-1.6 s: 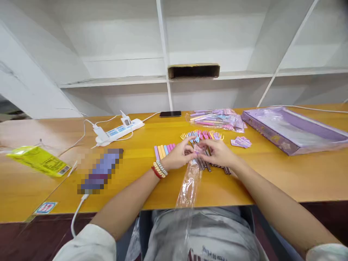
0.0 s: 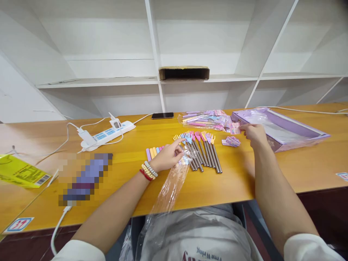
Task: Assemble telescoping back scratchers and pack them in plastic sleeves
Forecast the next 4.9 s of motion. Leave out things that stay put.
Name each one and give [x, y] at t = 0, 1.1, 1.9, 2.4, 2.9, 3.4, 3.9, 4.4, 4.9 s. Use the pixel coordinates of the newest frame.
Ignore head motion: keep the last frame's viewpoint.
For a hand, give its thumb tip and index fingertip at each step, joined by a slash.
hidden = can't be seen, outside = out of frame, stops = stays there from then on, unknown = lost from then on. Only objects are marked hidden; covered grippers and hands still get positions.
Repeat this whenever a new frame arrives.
empty clear plastic sleeve: [169, 192] [181, 189] [216, 144] [279, 124] [271, 125] stops
small pink label card: [235, 128] [233, 140] hidden hidden hidden hidden hidden hidden hidden
clear sleeve with pink header card: hidden hidden hidden hidden hidden [201, 114] [199, 113] [193, 115] [172, 133]
telescoping back scratcher with purple claw: hidden hidden hidden hidden hidden hidden [201, 113] [198, 113] [176, 135]
purple handle grip: hidden hidden hidden hidden hidden hidden [191, 113] [186, 113] [161, 133]
left hand: [183, 154]/[187, 140] [189, 153]/[187, 156] [166, 132]/[166, 128] [178, 145]/[178, 141] [177, 150]/[179, 149] [160, 137]/[160, 138] [163, 138]/[164, 139] [166, 136]/[165, 132] [163, 130]/[166, 134]
right hand: [239, 127]/[239, 129] [189, 156]/[193, 159] [208, 140]/[207, 133] [275, 105]/[277, 113] unknown

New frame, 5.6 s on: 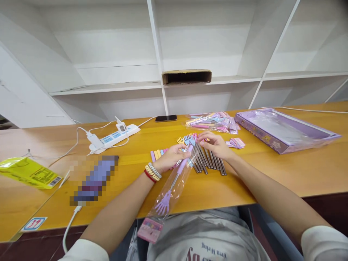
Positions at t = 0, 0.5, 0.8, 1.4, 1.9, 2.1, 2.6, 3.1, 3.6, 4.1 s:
clear sleeve with pink header card: [171, 186] [170, 193] [173, 185] [180, 156] [159, 135] [155, 138] [152, 143] stops
telescoping back scratcher with purple claw: [174, 182] [174, 188] [180, 175] [209, 135] [222, 113] [235, 103] [217, 116] [208, 125] [206, 137] [204, 142]
purple handle grip: [184, 163] [188, 167] [195, 156] [225, 126] [232, 121] [234, 117] [221, 134] [215, 144] [196, 158] [186, 143]
left hand: [191, 153]/[190, 151] [196, 163]/[194, 161] [193, 155]/[195, 155] [187, 157]/[188, 156] [161, 135]/[159, 133] [156, 138]/[154, 135] [150, 144]/[150, 141] [161, 142]/[158, 143] [189, 157]/[189, 155] [182, 147]/[185, 144]
right hand: [201, 143]/[198, 142] [199, 160]/[194, 155] [203, 150]/[201, 147] [234, 122]/[233, 122] [237, 121]/[238, 122] [232, 124]/[232, 120] [219, 124]/[218, 134] [209, 136]/[211, 139] [198, 148]/[198, 150] [206, 137]/[200, 141]

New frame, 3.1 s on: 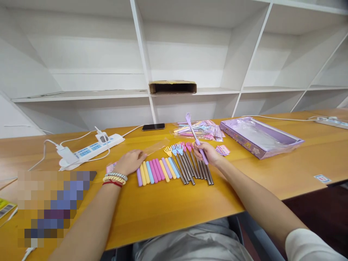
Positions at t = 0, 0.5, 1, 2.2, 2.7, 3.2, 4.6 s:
clear sleeve with pink header card: [140, 154] [132, 160] stops
telescoping back scratcher with purple claw: [194, 135] [192, 147] [191, 152] [192, 141] [191, 143] [181, 143] [175, 142]
purple handle grip: [202, 154] [183, 171] [173, 155] [127, 152] [112, 153] [98, 156] [91, 156]
left hand: [147, 154]/[144, 155] [176, 170]/[177, 167] [169, 158]/[172, 155] [125, 147]/[124, 157] [106, 149]/[105, 158] [92, 152]/[92, 159] [87, 151]/[88, 157]
right hand: [196, 146]/[198, 149] [185, 160]/[185, 161] [193, 148]/[188, 152] [245, 123]/[242, 130] [261, 127]/[259, 132] [254, 124]/[247, 125] unknown

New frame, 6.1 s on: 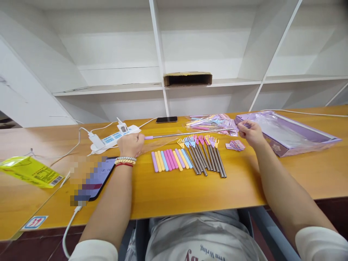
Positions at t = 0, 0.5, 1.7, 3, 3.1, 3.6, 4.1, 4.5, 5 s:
telescoping back scratcher with purple claw: [195, 133] [199, 132] [191, 144] [195, 133] [197, 138] [194, 142] [203, 140] [209, 134] [220, 140]
purple handle grip: [141, 138] [127, 139] [172, 146] [142, 140] [166, 143] [175, 149] [188, 150] [195, 142] [201, 151]
left hand: [141, 135]/[140, 141] [122, 136]/[124, 141] [172, 139]/[169, 148] [147, 134]/[146, 141] [167, 137]/[162, 148] [183, 147]/[180, 150] [191, 150]/[188, 154] [194, 145]/[195, 145] [204, 153]/[203, 155]
right hand: [236, 126]/[239, 128] [259, 123]/[262, 122] [200, 144]/[200, 144] [239, 123]/[241, 125] [218, 131]/[218, 132] [207, 138]/[207, 131] [200, 144]/[199, 142] [207, 130]/[212, 127] [207, 135]/[222, 140]

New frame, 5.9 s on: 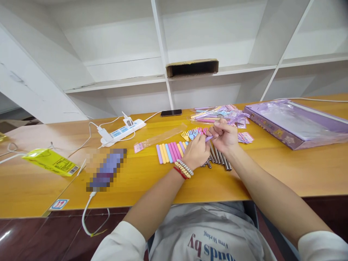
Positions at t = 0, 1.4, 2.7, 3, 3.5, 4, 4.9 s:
telescoping back scratcher with purple claw: [221, 131] [228, 130] [224, 133] [229, 129] [221, 127] [222, 125] [239, 121]
purple handle grip: [204, 142] [209, 145] [203, 148] [206, 144] [202, 141] [204, 142] [195, 141]
left hand: [209, 142]/[208, 142] [223, 145]/[210, 148] [217, 146]/[207, 147] [223, 145]/[208, 151] [220, 148]/[205, 141] [217, 149]/[207, 139] [209, 142]/[196, 147]
right hand: [215, 125]/[224, 131] [216, 122]/[232, 128] [210, 126]/[227, 133] [217, 120]/[234, 128] [219, 121]/[222, 123] [206, 126]/[215, 134] [235, 110]/[245, 122]

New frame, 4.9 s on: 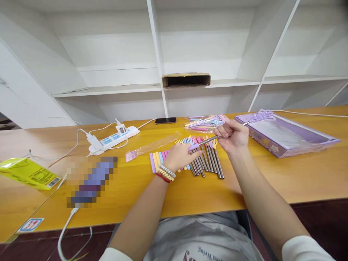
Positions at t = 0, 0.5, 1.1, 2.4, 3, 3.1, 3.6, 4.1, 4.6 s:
telescoping back scratcher with purple claw: [230, 132] [227, 130] [233, 128] [238, 128] [262, 128] [245, 124] [215, 133] [216, 133] [213, 135]
purple handle grip: [189, 149] [191, 149] [200, 153] [196, 153] [165, 139] [163, 136] [157, 134] [163, 146] [168, 147]
left hand: [202, 151]/[190, 156] [198, 149]/[197, 151] [213, 155]/[202, 151] [211, 153]/[196, 159] [172, 134]/[166, 144] [166, 132]/[167, 138] [162, 128]/[165, 129] [167, 145]/[165, 145] [172, 149]/[171, 146]
right hand: [226, 122]/[236, 133] [208, 132]/[214, 141] [208, 132]/[221, 138] [210, 133]/[221, 141] [254, 122]/[255, 133] [241, 121]/[241, 132] [216, 125]/[211, 133] [219, 124]/[214, 132] [214, 126]/[211, 134]

